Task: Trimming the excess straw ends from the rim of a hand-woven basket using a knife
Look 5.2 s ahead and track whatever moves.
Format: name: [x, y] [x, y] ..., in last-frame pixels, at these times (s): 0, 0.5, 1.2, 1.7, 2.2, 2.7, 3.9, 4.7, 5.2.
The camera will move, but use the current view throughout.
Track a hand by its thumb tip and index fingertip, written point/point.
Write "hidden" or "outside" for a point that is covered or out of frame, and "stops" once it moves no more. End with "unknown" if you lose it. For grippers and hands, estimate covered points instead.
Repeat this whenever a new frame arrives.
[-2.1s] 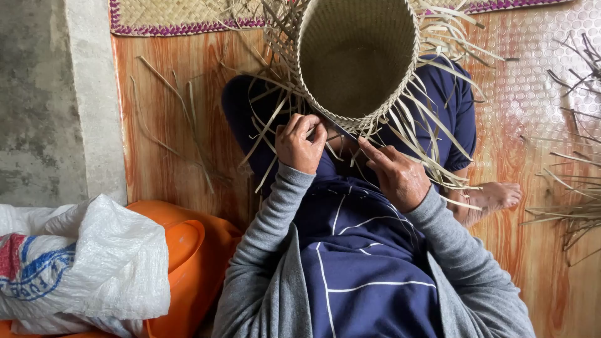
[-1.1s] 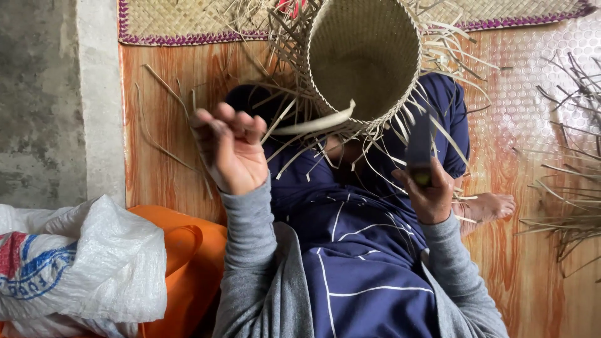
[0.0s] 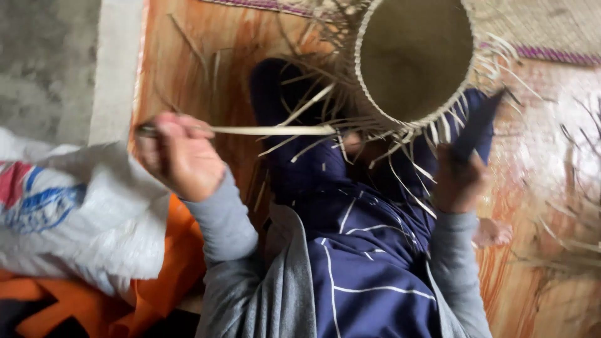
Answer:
woven straw basket: [411, 62] [411, 62] [411, 62] [411, 62] [411, 62] [397, 69] [399, 72] [397, 73] [412, 74]
knife with green handle: [473, 131] [472, 156] [462, 159] [457, 149] [401, 157] [395, 158] [378, 150] [382, 150] [377, 151]
wide straw strip: [268, 131] [155, 68] hidden hidden [189, 99] stops
left hand: [166, 123]/[168, 120] [165, 104]/[164, 109] [215, 153]/[213, 152] [208, 147]/[198, 137] [353, 117]/[347, 116] [358, 128]/[355, 128] [353, 131]/[351, 132] [352, 130]/[351, 133] [373, 140]/[377, 142]
right hand: [447, 142]/[447, 155] [441, 161]/[442, 160] [436, 158]/[434, 161] [434, 185]/[442, 164] [404, 186]/[412, 165] [400, 182]/[405, 165] [385, 188]/[387, 165] [393, 180]/[393, 156] [384, 173]/[379, 152]

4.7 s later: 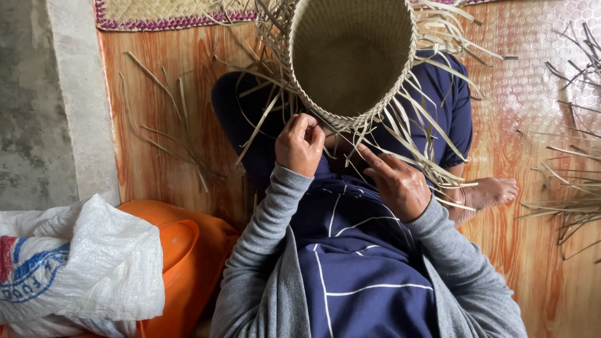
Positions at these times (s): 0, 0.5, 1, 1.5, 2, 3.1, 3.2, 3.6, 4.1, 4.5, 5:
woven straw basket: [350, 58] [363, 58] [346, 46] [346, 46] [346, 46] [346, 46] [346, 46] [346, 46] [348, 50] stops
knife with green handle: [349, 143] [344, 144] [382, 107] [373, 140] [425, 120] [404, 150] [390, 133] [374, 143] [346, 138] stops
flat straw strip: hidden hidden [330, 141] [301, 154] [111, 120] hidden hidden hidden hidden hidden hidden
left hand: [318, 128]/[317, 131] [336, 135]/[340, 137] [312, 121]/[310, 118] [247, 142]/[246, 139] [131, 159]/[134, 165] [235, 129]/[231, 131] [283, 125]/[285, 124] [331, 115]/[318, 115] [315, 123]/[318, 121] stops
right hand: [367, 171]/[361, 147] [357, 165]/[347, 145] [347, 149]/[347, 131] [356, 172]/[365, 176] [398, 140]/[397, 153] [394, 163]/[400, 141] [394, 170]/[398, 146] [383, 169]/[382, 149] [371, 168]/[362, 152] [369, 171]/[360, 153] [373, 168]/[362, 147]

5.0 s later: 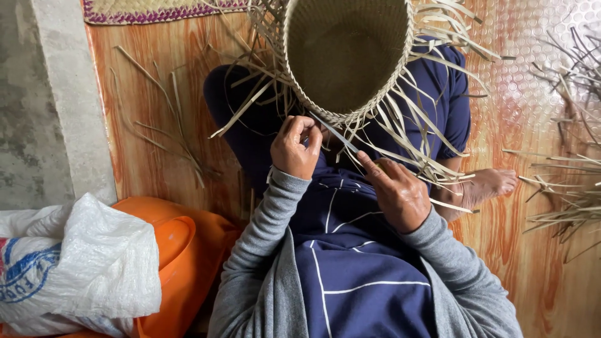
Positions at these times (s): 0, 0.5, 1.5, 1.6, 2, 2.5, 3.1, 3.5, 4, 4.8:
woven straw basket: [347, 56] [347, 61] [336, 52] [336, 52] [336, 52] [353, 55] [349, 52] [349, 55] [348, 54] [343, 56]
knife with green handle: [344, 141] [349, 142] [393, 118] [409, 111] [413, 125] [359, 144] [351, 139] [347, 142] [346, 140] [343, 144]
thin straw strip: hidden hidden [189, 102] [214, 89] [291, 78] [363, 68] stops
left hand: [315, 125]/[315, 129] [315, 127]/[315, 133] [156, 143]/[147, 137] [181, 114]/[171, 109] [288, 66]/[267, 43] [333, 121]/[324, 121] [318, 130]/[323, 125] [318, 129]/[323, 125] [321, 128]/[324, 122] [314, 126]/[311, 125]
right hand: [370, 173]/[359, 152] [370, 168]/[360, 147] [402, 155]/[407, 132] [410, 154]/[419, 130] [410, 153]/[425, 138] [382, 171]/[375, 156] [380, 168]/[370, 154] [370, 173]/[363, 156] [369, 172]/[363, 155] [366, 173]/[357, 156]

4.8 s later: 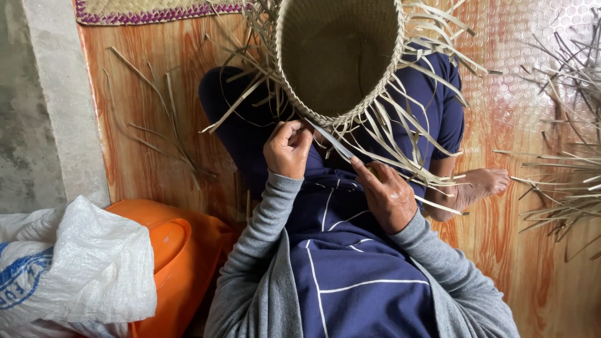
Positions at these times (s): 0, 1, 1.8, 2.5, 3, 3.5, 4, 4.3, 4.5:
woven straw basket: [338, 58] [335, 60] [336, 42] [336, 42] [336, 42] [336, 42] [336, 42] [344, 46] [346, 48]
knife with green handle: [338, 146] [341, 145] [404, 145] [461, 178] [461, 143] [456, 138] [468, 144] [468, 139] [453, 135]
long straw strip: hidden hidden [364, 163] [356, 144] [255, 123] [179, 108] [323, 29] [344, 15] [351, 20]
left hand: [308, 128]/[306, 128] [307, 129]/[307, 131] [348, 173]/[350, 168] [288, 141]/[286, 135] [267, 160]/[267, 158] [205, 155]/[203, 151] [272, 89]/[272, 89] [290, 68]/[292, 65] [294, 73]/[295, 74]
right hand: [361, 175]/[352, 159] [360, 169]/[352, 150] [370, 170]/[376, 174] [414, 172]/[418, 180] [433, 133]/[427, 149] [423, 135]/[428, 143] [421, 155]/[419, 158] [423, 155]/[425, 153] [413, 156]/[416, 153]

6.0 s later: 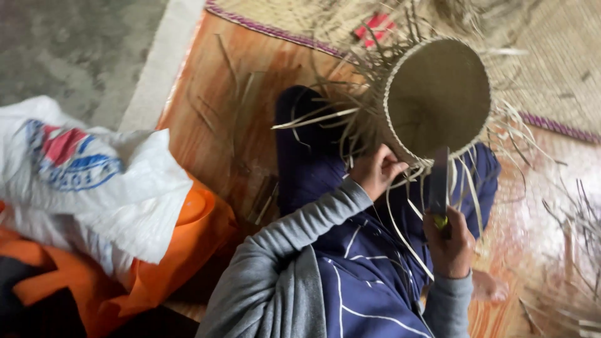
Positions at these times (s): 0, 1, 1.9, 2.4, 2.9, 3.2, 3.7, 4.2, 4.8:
woven straw basket: [434, 101] [437, 123] [435, 128] [435, 128] [435, 126] [432, 126] [433, 127] [440, 126] [444, 123]
knife with green handle: [439, 192] [403, 198] [385, 188] [386, 187] [387, 184] [385, 184] [390, 187] [396, 189] [472, 191]
left hand: [405, 167]/[390, 164] [377, 165]/[370, 163] [367, 164]/[373, 162] [372, 165]/[372, 165] [371, 166]/[366, 165] [371, 165]/[367, 162] [370, 165]/[369, 161] [379, 172]/[381, 171] [358, 106]/[359, 91]
right hand: [428, 218]/[441, 212] [401, 226]/[410, 208] [386, 226]/[394, 202] [384, 226]/[395, 202] [381, 225]/[392, 200] [384, 225]/[393, 200] [390, 222]/[398, 198] [395, 212]/[400, 193] [460, 230]/[469, 209]

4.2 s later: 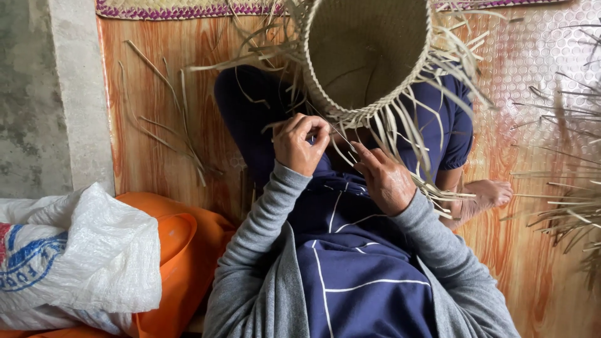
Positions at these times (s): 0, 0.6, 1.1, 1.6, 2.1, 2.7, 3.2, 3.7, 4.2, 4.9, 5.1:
knife with green handle: [347, 141] [422, 115] [381, 147] [353, 145] [347, 144] [348, 145] [348, 144] [348, 144] [348, 140] [346, 137] [343, 135]
left hand: [325, 129]/[326, 129] [248, 82]/[239, 64] [328, 105]/[316, 106] [325, 126]/[319, 128] [321, 130]/[323, 130] [321, 130]/[322, 131] [319, 131]/[321, 132] stops
right hand: [355, 165]/[353, 143] [422, 160]/[424, 136] [388, 171]/[387, 153] [374, 177]/[373, 158] [370, 177]/[367, 159] [369, 177]/[367, 158] [368, 175]/[366, 157] [367, 176]/[366, 156] [369, 168]/[367, 148] [367, 164]/[363, 145] [365, 162]/[360, 143]

